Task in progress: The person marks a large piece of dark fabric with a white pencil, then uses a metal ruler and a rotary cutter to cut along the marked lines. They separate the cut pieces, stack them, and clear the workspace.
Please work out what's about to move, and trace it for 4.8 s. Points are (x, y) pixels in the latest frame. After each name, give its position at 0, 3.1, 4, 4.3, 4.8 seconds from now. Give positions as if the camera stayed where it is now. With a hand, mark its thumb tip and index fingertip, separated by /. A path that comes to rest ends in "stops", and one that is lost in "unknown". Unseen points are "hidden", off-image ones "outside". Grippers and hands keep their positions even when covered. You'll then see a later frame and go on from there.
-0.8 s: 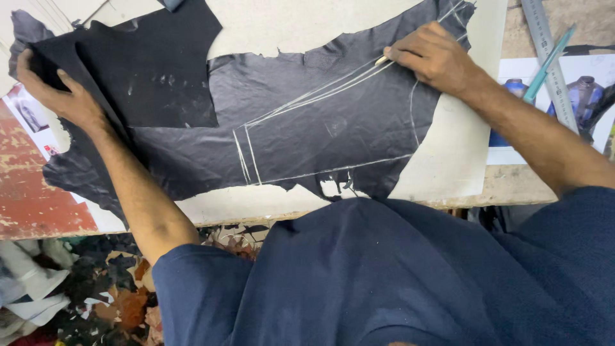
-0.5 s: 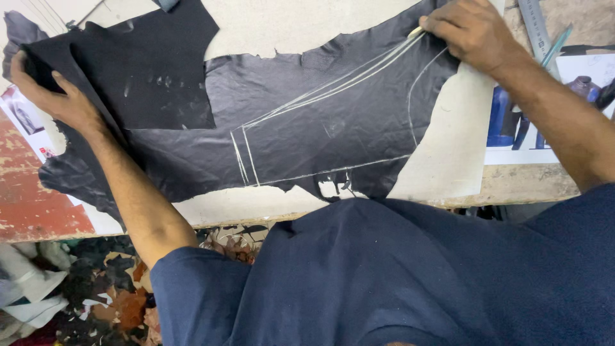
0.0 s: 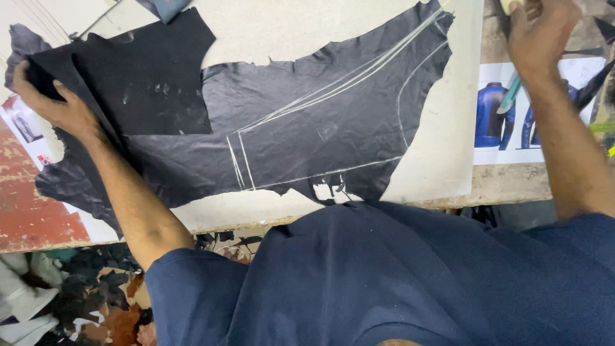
pale yellow tailor's chalk: (509, 6) (496, 64) stops
long metal ruler: hidden (359, 203) (349, 178) (351, 176) (361, 178)
teal cutting knife: (510, 93) (478, 183) (472, 185) (477, 189) (498, 221)
left hand: (49, 67)/(14, 53) (282, 300)/(266, 297) (249, 210)/(244, 211) (260, 204)/(250, 209) (288, 187)/(257, 205)
right hand: (519, 19)/(528, 3) (444, 139)/(441, 128) (445, 141)/(442, 131) (446, 143)/(449, 131) (468, 151)/(473, 132)

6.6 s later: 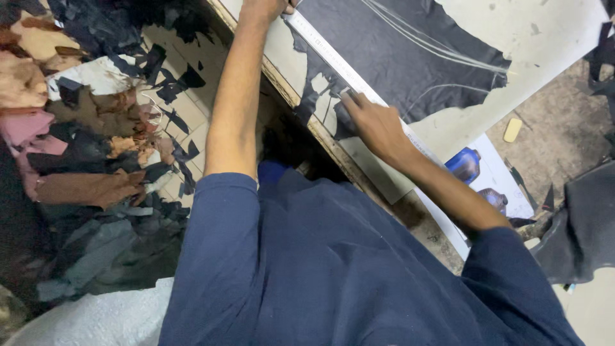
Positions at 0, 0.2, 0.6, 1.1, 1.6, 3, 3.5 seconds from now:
long metal ruler: (370, 96) (372, 97) (378, 93) (374, 94) (499, 188) (527, 173) (527, 173)
teal cutting knife: (346, 95) (322, 82) (404, 170) (399, 156) (496, 207) (484, 94) (435, 128)
right hand: (361, 118)/(348, 97) (338, 102)/(332, 87) (408, 178)/(405, 169) (401, 163)/(407, 157) (488, 198)/(501, 212) (483, 114)/(483, 123) (445, 119)/(444, 123)

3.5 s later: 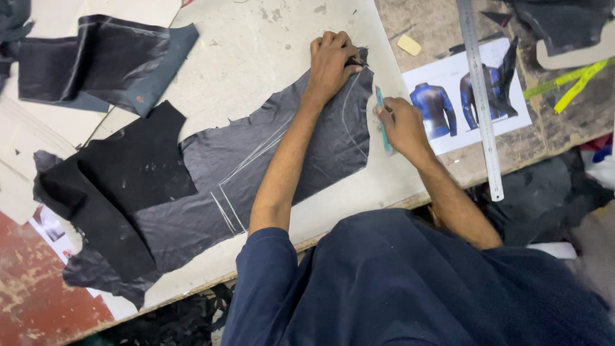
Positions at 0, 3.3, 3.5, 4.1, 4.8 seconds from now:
teal cutting knife: (382, 117) (397, 187) (408, 177) (262, 157) (243, 163)
left hand: (361, 70)/(356, 58) (354, 43)/(346, 39) (220, 24)/(177, 16) (232, 200)/(189, 175) (237, 188)/(205, 169)
right hand: (377, 108)/(379, 107) (399, 194)/(398, 182) (411, 185)/(409, 177) (244, 169)/(243, 166) (233, 174)/(228, 174)

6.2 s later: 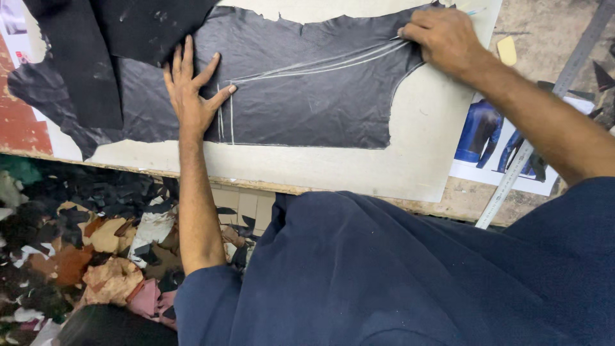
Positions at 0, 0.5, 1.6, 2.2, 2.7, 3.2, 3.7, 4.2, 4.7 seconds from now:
teal cutting knife: (437, 24) hidden (232, 104) (244, 177) (428, 200) (444, 176) (444, 176) (444, 176) (457, 145)
curved leather panel with grey-blue back: hidden hidden (322, 117) (322, 117) (327, 110) (332, 106) (313, 126) (317, 126) (310, 126)
left hand: (237, 92)/(220, 57) (233, 68)/(216, 40) (241, 80)/(257, 68) (249, 89)/(262, 77) (257, 95)/(248, 84) (252, 120)/(242, 100) (234, 127)/(224, 125) (226, 127)/(216, 128) (372, 78)/(370, 56)

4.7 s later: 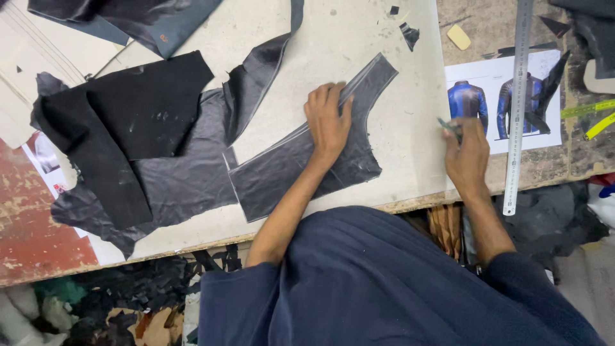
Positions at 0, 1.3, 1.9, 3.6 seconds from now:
teal cutting knife: (450, 128) (474, 96) stops
curved leather panel with grey-blue back: (312, 159) (313, 156) (484, 70) (414, 43)
folded matte black leather piece: (120, 120) (120, 120) (120, 120) outside
glossy folded leather piece with blue underside: (135, 19) (135, 19) hidden (87, 4)
left hand: (351, 99)/(343, 83) (222, 163)/(213, 155) (280, 83)/(241, 55) (102, 7)/outside
right hand: (445, 132)/(449, 123) (365, 150)/(378, 144) (491, 92)/(480, 63) (229, 9)/(197, 1)

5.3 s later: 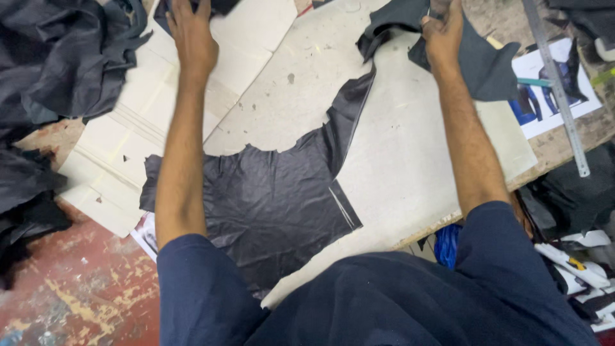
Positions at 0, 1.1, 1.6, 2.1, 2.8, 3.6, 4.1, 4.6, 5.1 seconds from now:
large black leather hide: (264, 207) (309, 192) (337, 185) (350, 189) (343, 189) (347, 193) (353, 193) stops
curved leather panel with grey-blue back: (480, 67) (480, 67) (480, 67) (480, 67) (480, 67) (480, 67) (480, 67) (466, 65) (478, 96)
folded matte black leather piece: (399, 21) (451, 27) (451, 27) (451, 27) (451, 27) (451, 27) (451, 27) (451, 27) hidden
left hand: (197, 28)/outside (309, 181)/(275, 169) (478, 181)/(448, 143) (289, 224)/(260, 227) (276, 243)/(256, 257) (269, 251)/(271, 258) (267, 256)/(270, 264) (361, 225)/(350, 223) (476, 191)/(445, 164)
right hand: (425, 19)/outside (440, 123)/(443, 120) (520, 129)/(533, 101) (437, 192)/(404, 162) (296, 165)/(269, 148) (343, 218)/(312, 197) (425, 158)/(411, 132) (494, 65)/(512, 23) (468, 130)/(469, 97)

